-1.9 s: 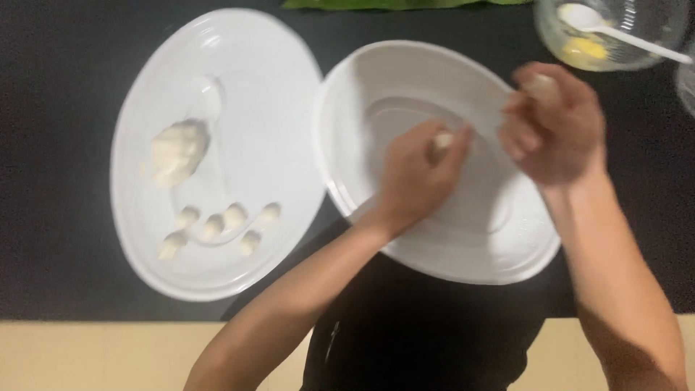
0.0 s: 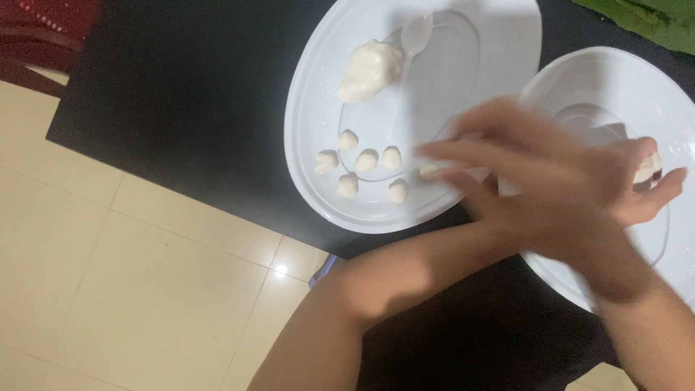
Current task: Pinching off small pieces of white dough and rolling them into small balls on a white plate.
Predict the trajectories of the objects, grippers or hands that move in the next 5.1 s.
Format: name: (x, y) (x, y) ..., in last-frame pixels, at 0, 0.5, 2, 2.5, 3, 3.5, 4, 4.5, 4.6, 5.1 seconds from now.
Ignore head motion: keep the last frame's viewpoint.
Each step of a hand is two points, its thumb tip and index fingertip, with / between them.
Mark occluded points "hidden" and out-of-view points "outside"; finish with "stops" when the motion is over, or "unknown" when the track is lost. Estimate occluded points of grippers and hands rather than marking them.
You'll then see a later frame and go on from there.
handful of white dough: (646, 168) (666, 153) (675, 189) (671, 183) (675, 179) (674, 180) (678, 183) (658, 183) stops
small white dough ball: hidden hidden hidden hidden hidden outside outside outside outside (552, 135)
left hand: (689, 180)/(644, 182) outside/(686, 158) (638, 198)/(628, 195) outside/(654, 189) outside/(659, 189) outside/(659, 190) outside/(661, 190) (680, 185)/(638, 194) (635, 191)/(617, 197) (661, 176)/(620, 181)
right hand: (509, 161)/(512, 155) (694, 164)/(671, 202) (681, 193)/outside outside outside outside outside outside outside (451, 112)/(427, 111)

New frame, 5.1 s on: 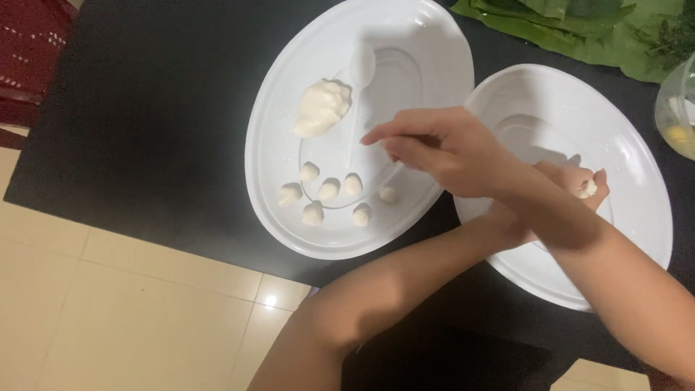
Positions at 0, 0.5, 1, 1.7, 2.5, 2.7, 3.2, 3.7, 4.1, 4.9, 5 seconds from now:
handful of white dough: (586, 189) (585, 189) (587, 190) (591, 170) (602, 177) (598, 180) (581, 191) (583, 200) (603, 187) stops
small white dough ball: (490, 153) (379, 153) (372, 174) (376, 170) stops
small white dough ball: hidden hidden hidden hidden hidden hidden hidden (632, 185) outside hidden hidden
left hand: (590, 180)/(557, 189) (601, 179)/(572, 200) (600, 179)/(566, 200) (619, 193)/(604, 156) (636, 176)/(596, 194) (629, 176)/(590, 195) (610, 190)/(569, 202) (599, 203)/(584, 211) (628, 179)/(591, 192) stops
right hand: (388, 144)/(368, 145) (382, 160)/(370, 150) (375, 180)/(371, 171) outside/(683, 126) outside/(625, 155) outside/(625, 157) (647, 211)/(649, 166) (618, 183)/(607, 183) outside outside outside

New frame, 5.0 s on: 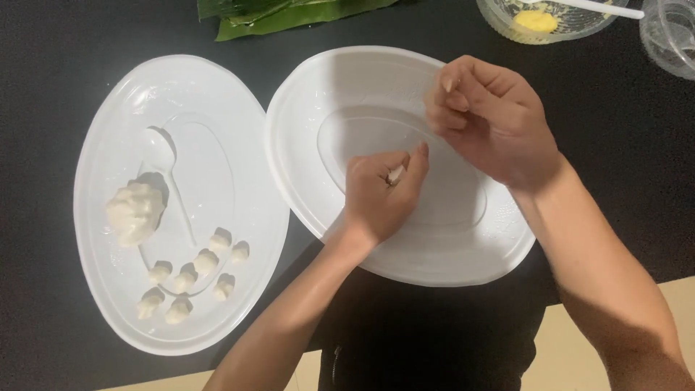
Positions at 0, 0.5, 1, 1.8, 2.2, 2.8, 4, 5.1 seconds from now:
handful of white dough: (395, 175) (397, 174) (396, 174) (398, 176) (398, 177) (399, 178) (402, 158) (408, 145)
small white dough ball: hidden hidden (472, 78) (490, 66) (473, 48) (475, 56) (237, 232) (133, 282)
left hand: (421, 150)/(381, 190) (422, 151)/(384, 190) (422, 150)/(384, 189) (423, 151)/(384, 192) (424, 152)/(385, 192) (425, 153)/(385, 193) (415, 176)/(404, 158) (424, 156)/(406, 114)
right hand: (460, 75)/(448, 94) (475, 70)/(454, 89) (494, 71)/(447, 67) (517, 44)/(467, 70) (510, 45)/(470, 16) (490, 59)/outside (159, 286)/(116, 267) (35, 323)/outside

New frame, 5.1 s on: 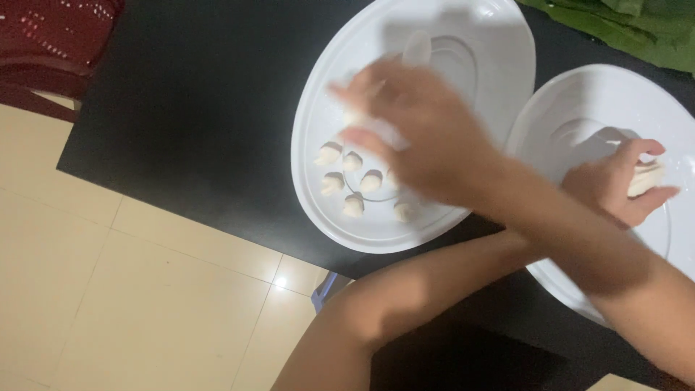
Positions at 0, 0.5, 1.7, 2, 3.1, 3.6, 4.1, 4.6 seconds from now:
handful of white dough: (645, 178) (689, 186) (659, 202) (640, 221) (667, 190) stops
left hand: (674, 195)/(655, 152) outside (658, 207)/(648, 205) (628, 220)/(631, 222) outside/(657, 202) stops
right hand: (344, 133)/(332, 92) outside (681, 223)/outside (653, 233)/outside outside outside outside outside

